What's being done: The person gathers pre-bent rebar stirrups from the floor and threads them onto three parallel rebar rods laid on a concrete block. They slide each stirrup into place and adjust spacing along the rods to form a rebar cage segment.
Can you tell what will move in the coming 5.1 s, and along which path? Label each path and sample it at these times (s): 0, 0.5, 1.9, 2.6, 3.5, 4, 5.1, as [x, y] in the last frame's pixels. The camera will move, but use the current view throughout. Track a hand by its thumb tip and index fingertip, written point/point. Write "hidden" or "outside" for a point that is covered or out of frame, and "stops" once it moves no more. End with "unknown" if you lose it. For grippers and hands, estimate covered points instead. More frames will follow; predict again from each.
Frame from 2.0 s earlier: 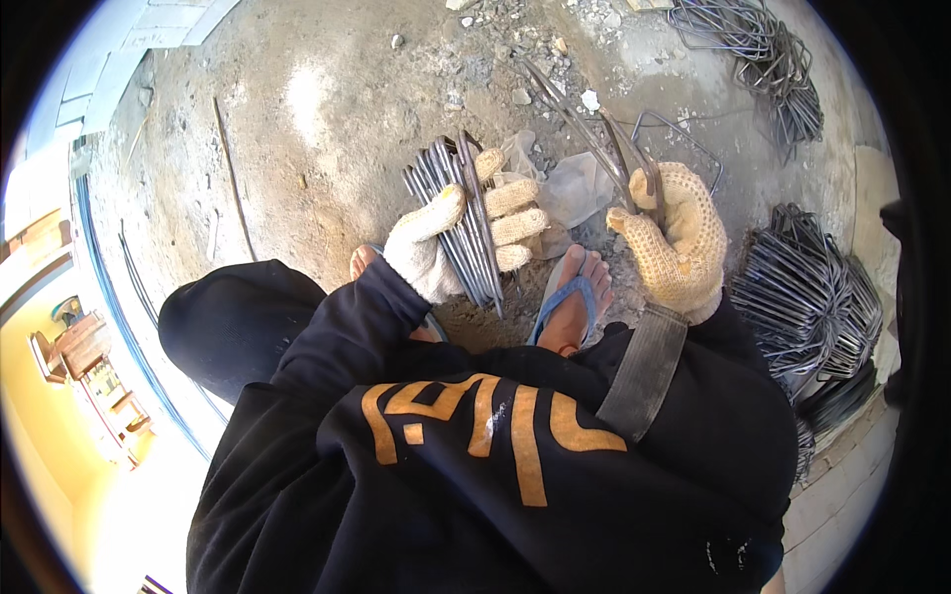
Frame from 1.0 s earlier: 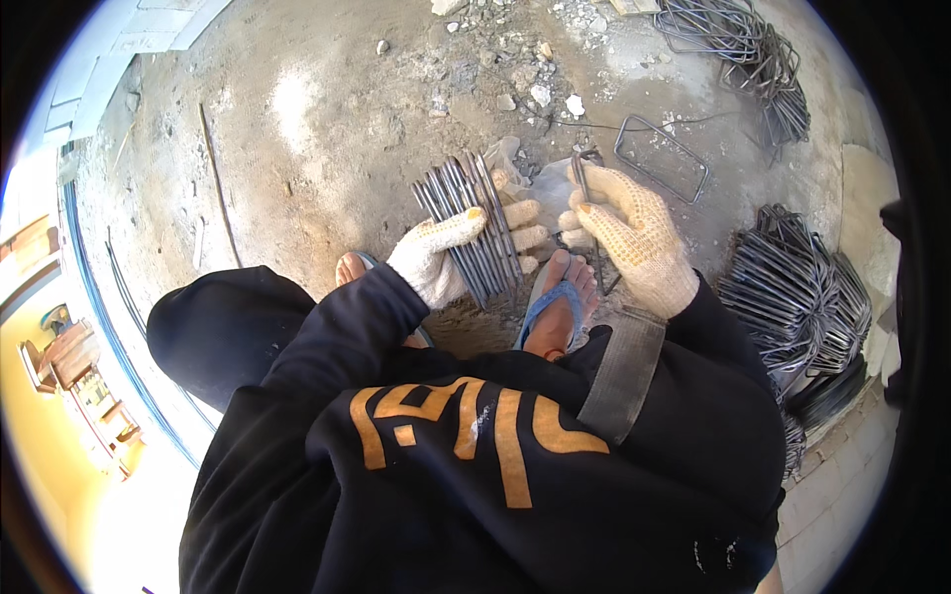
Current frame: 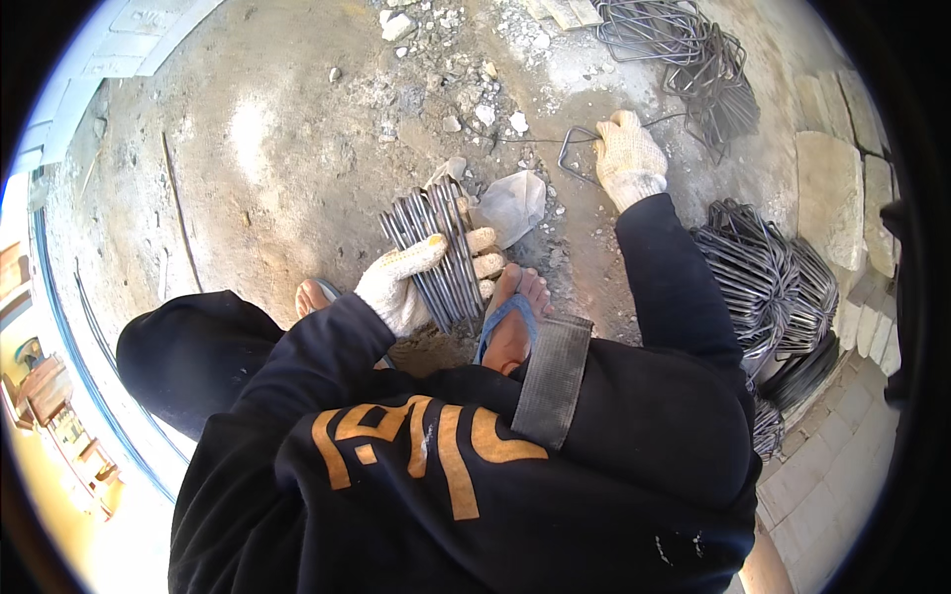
stacked bundle of rebar stirrups: [437, 252] [436, 251] [425, 251] [417, 248] [434, 254] [421, 244] [440, 224]
rectangular rebar stirrup: [594, 156] [513, 236] hidden hidden hidden hidden hidden
tangled bunch of rebar stirrups: [721, 97] [721, 97] [721, 97] [721, 97] [739, 118] [705, 147] [631, 118]
left hand: [438, 240]/[468, 216] [435, 236]/[467, 214] [411, 239]/[452, 231] [400, 235]/[439, 227] [418, 243]/[461, 234] [395, 224]/[453, 204] [336, 213]/[484, 164]
right hand: [599, 132]/[603, 122] [544, 285]/[506, 261] [628, 134]/[621, 122] [658, 147]/[655, 142] [809, 45]/[802, 41] [716, 123]/[708, 117] [453, 328]/[462, 269]

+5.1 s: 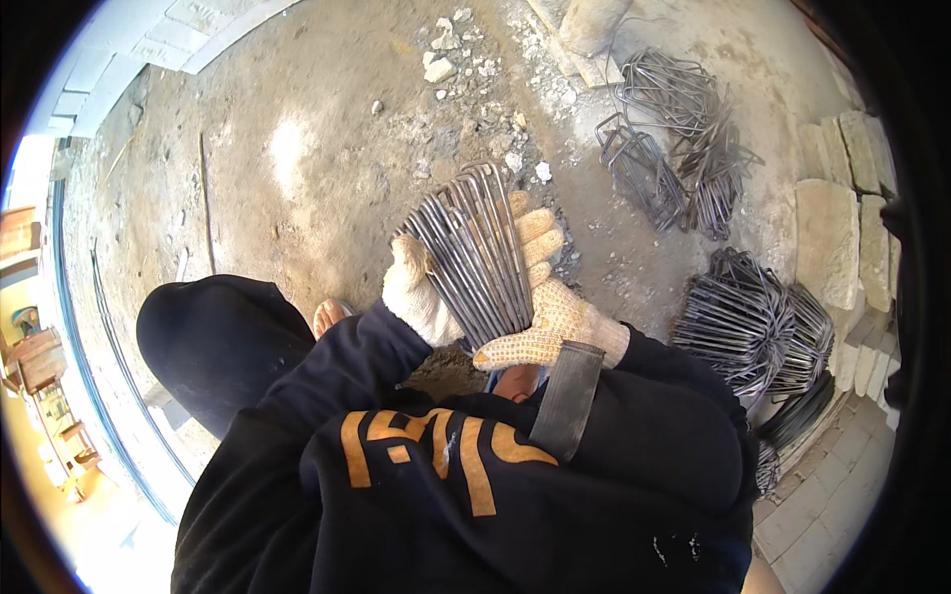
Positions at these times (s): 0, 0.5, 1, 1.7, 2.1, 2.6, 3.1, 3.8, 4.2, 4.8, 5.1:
stacked bundle of rebar stirrups: [473, 255] [431, 260] [446, 274] [324, 270] [322, 266] [305, 291] [290, 318] [290, 285] [260, 301] [313, 309] [324, 324]
tangled bunch of rebar stirrups: [643, 174] [643, 174] [643, 174] [458, 283] [492, 240] stops
rectangular rebar stirrup: hidden hidden hidden hidden hidden hidden hidden [343, 124] [333, 191] [402, 281] [351, 290]
left hand: [394, 230]/[516, 205] [338, 227]/[465, 192] [362, 232]/[486, 209] [216, 260]/[330, 163] [225, 240]/[325, 163] unknown
right hand: [473, 354]/[483, 303] [586, 245]/[593, 222] [617, 189]/[648, 148] [505, 326]/[499, 299] [574, 216]/[586, 176] [534, 249]/[541, 238] [531, 171]/[536, 156] [404, 116]/[404, 116] [395, 207]/[399, 199] [416, 185]/[375, 181] [392, 154]/[374, 130]

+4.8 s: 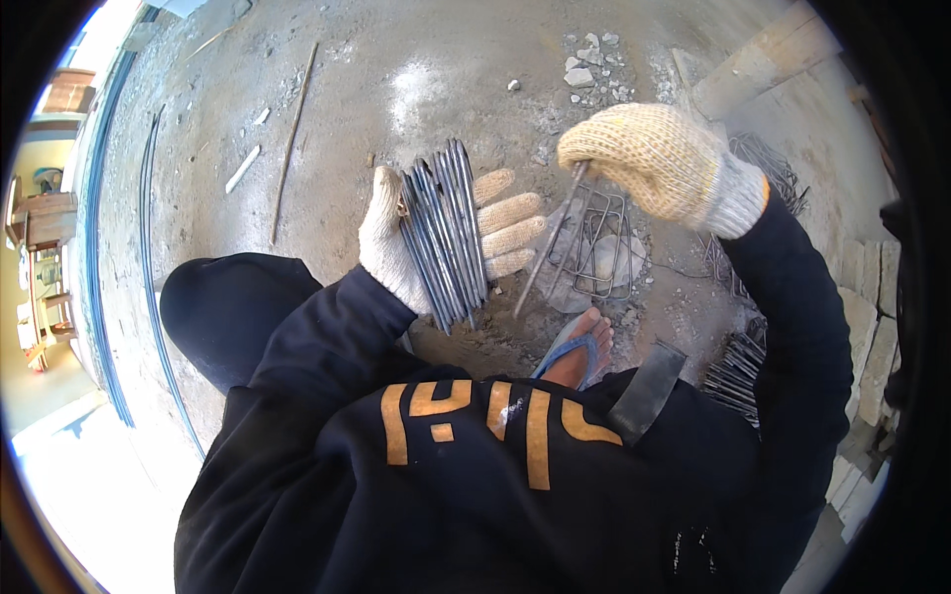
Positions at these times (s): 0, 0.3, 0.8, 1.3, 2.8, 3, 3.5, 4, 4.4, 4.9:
stacked bundle of rebar stirrups: [443, 233] [458, 250] [443, 252] [439, 251] [446, 250] [438, 252] [447, 254] [455, 260] [435, 253] [440, 254]
rectangular rebar stirrup: [553, 238] [501, 227] hidden hidden hidden hidden hidden hidden hidden hidden
rectangular rebar stirrup: hidden hidden [565, 224] [570, 226] [478, 222] [473, 223] hidden hidden hidden hidden
rectangular rebar stirrup: hidden hidden hidden hidden hidden [599, 233] [566, 220] [516, 235] [476, 229] hidden
left hand: [366, 161]/[507, 179] [399, 176]/[518, 188] [386, 185]/[473, 189] [378, 185]/[475, 183] [375, 187]/[473, 186] [372, 191]/[467, 186] [387, 190]/[489, 197] [397, 194]/[507, 214] [364, 195]/[481, 197] [371, 191]/[483, 199]
right hand: [598, 162]/[567, 142] [552, 129]/[542, 102] [554, 261]/[563, 252] [539, 248]/[554, 249] [577, 247]/[581, 237] [585, 280]/[588, 277] [624, 203]/[589, 189] [526, 168]/[505, 157] [606, 241]/[607, 236] [605, 265]/[597, 259]

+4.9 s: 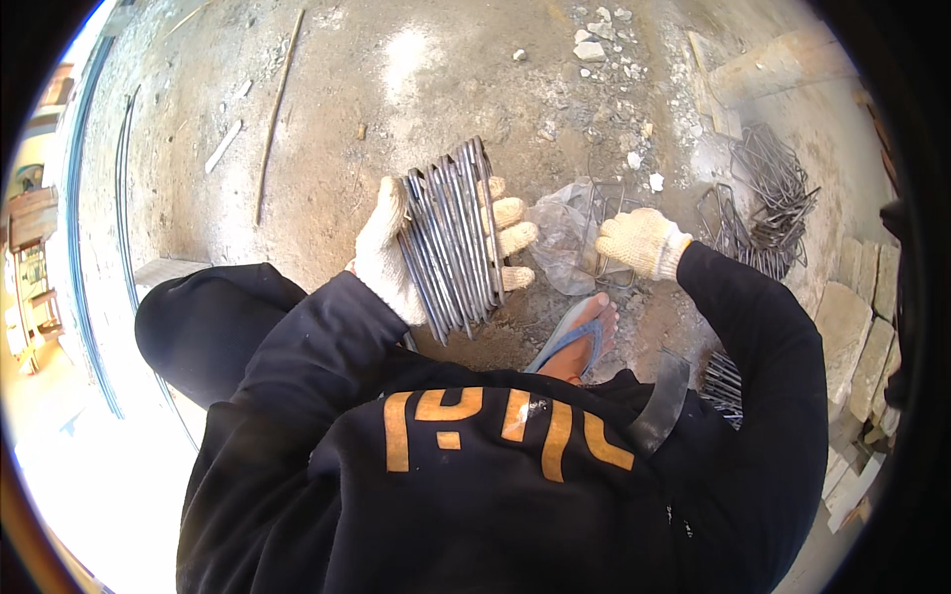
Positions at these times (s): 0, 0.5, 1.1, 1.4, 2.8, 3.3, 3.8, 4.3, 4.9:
stacked bundle of rebar stirrups: [450, 241] [448, 230] [442, 224] [453, 236] [456, 236] [458, 240] [443, 237] [411, 199] [467, 249]
rectangular rebar stirrup: [609, 230] [574, 149] [601, 144] [529, 180] hidden hidden hidden hidden hidden
rectangular rebar stirrup: hidden [623, 250] [623, 250] [623, 250] [623, 250] [612, 256] [610, 260] [594, 252] [552, 233]
left hand: [370, 169]/[498, 180] [369, 169]/[485, 167] [363, 165]/[474, 163] [362, 162]/[499, 162] [371, 167]/[500, 169] [379, 168]/[508, 177] [363, 170]/[488, 174] [308, 176]/[432, 128] [376, 168]/[530, 198]
right hand: [613, 248]/[604, 241] [616, 153]/[598, 122] [622, 157]/[595, 139] [565, 225]/[527, 217] [641, 260]/[636, 248] [602, 214]/[601, 210] [600, 197]/[601, 191] outside [547, 145]/[532, 133]

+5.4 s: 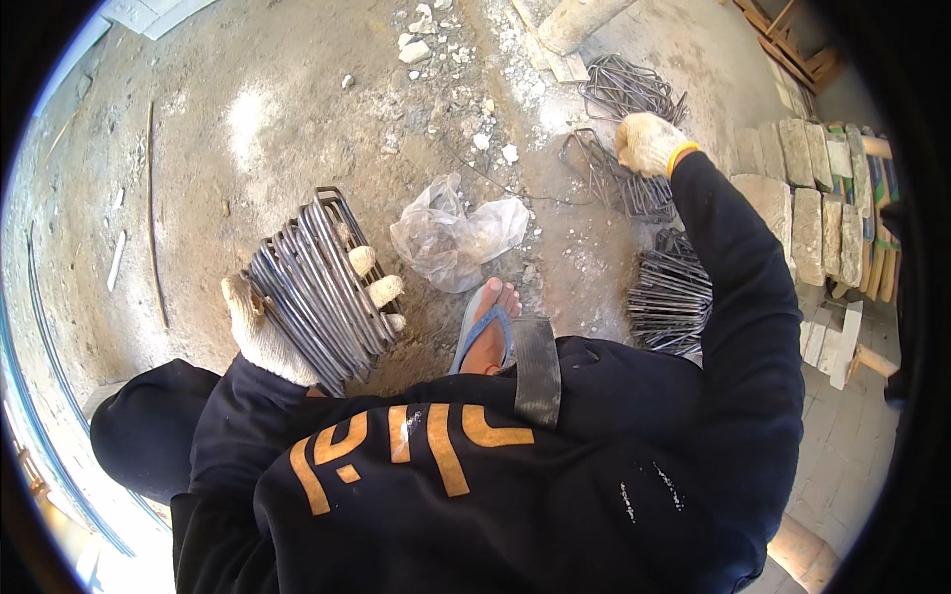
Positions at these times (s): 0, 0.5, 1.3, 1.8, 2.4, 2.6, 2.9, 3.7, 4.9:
stacked bundle of rebar stirrups: [319, 293] [334, 289] [324, 303] [311, 312] [296, 288] [293, 280] [297, 276] [246, 319] [90, 376]
small tangle of rebar stirrups: [612, 175] [627, 163] [397, 143] [384, 190] [377, 198] [377, 198] hidden hidden hidden
rectangular rebar stirrup: hidden hidden hidden hidden [377, 188] [357, 175] [312, 184] hidden hidden
left hand: [212, 277]/[346, 226] [257, 247]/[365, 215] [233, 269]/[344, 238] [211, 285]/[333, 243] [201, 266]/[300, 212] [200, 262]/[290, 207] [202, 255]/[297, 199] [141, 327]/[234, 215] [74, 378]/[63, 356]
right hand: [620, 154]/[623, 150] [582, 165]/[592, 137] [491, 113]/[492, 99] [413, 161]/[394, 151] [395, 174]/[399, 166] [377, 180]/[386, 170] [330, 204]/[339, 197] [379, 192]/[385, 184] [45, 345]/[65, 318]

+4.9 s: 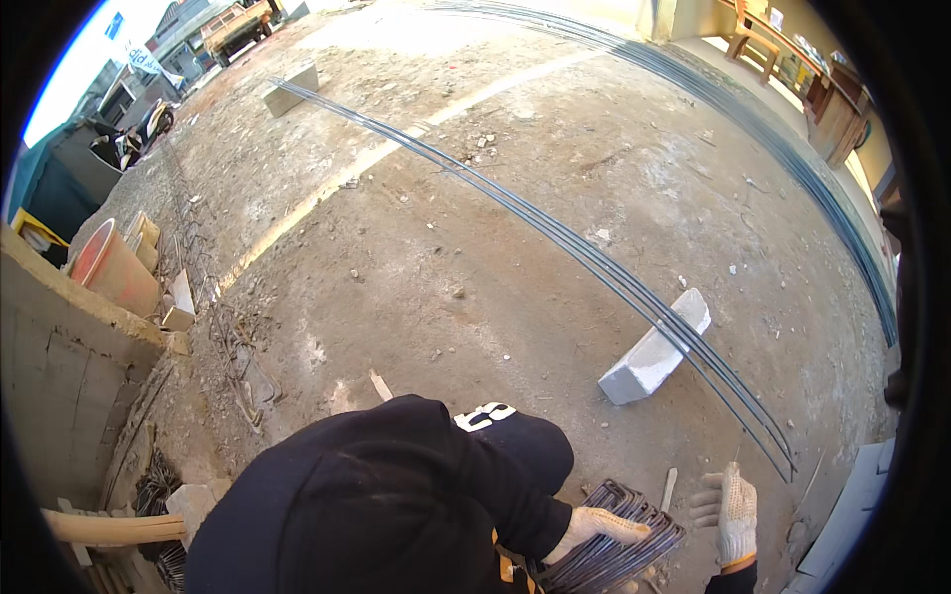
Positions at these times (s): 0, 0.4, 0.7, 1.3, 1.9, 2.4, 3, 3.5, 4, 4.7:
stacked bundle of rebar stirrups: [612, 544] [668, 482] [692, 485] [695, 511] [692, 506] [695, 514] [772, 510] [783, 473] [778, 461] [775, 460]
left hand: [641, 531]/[655, 545] [674, 443]/[698, 458] [706, 448]/[714, 464] [721, 489]/[714, 501] [703, 502]/[696, 502] [717, 505]/[697, 508] [677, 379]/[685, 385] [689, 346]/[714, 344] [730, 427]/[736, 426] [765, 461]/[766, 461]
right hand: [730, 468]/[702, 488] [723, 464]/[690, 457] [722, 492]/[717, 472] [697, 522]/[696, 510] [687, 522]/[687, 506] [687, 520]/[691, 508] [772, 507]/[773, 497] [782, 471]/[786, 457] [766, 470]/[774, 450] [785, 472]/[804, 446]

